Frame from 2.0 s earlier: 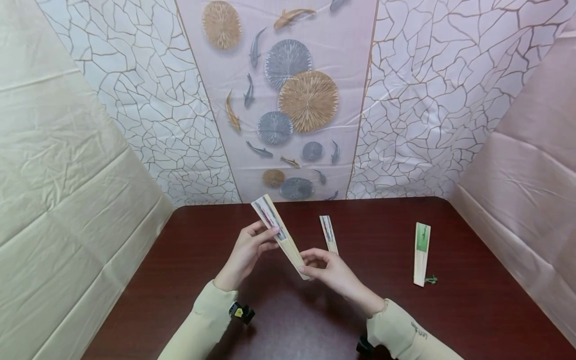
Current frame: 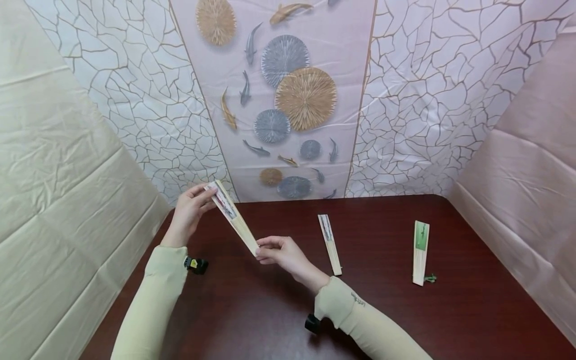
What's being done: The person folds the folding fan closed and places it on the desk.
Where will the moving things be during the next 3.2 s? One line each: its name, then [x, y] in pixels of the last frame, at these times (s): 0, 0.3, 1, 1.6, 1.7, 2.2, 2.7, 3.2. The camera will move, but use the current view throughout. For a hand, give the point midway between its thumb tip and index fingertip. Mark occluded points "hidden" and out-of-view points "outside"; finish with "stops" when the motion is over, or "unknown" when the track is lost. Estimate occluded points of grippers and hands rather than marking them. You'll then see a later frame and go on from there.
folding fan with pink and purple print: [235, 218] [234, 223] [236, 238] [236, 250] [236, 251] stops
left hand: [223, 187] [224, 194] [227, 211] [228, 226] stops
right hand: [262, 247] [261, 249] [259, 261] [259, 267] stops

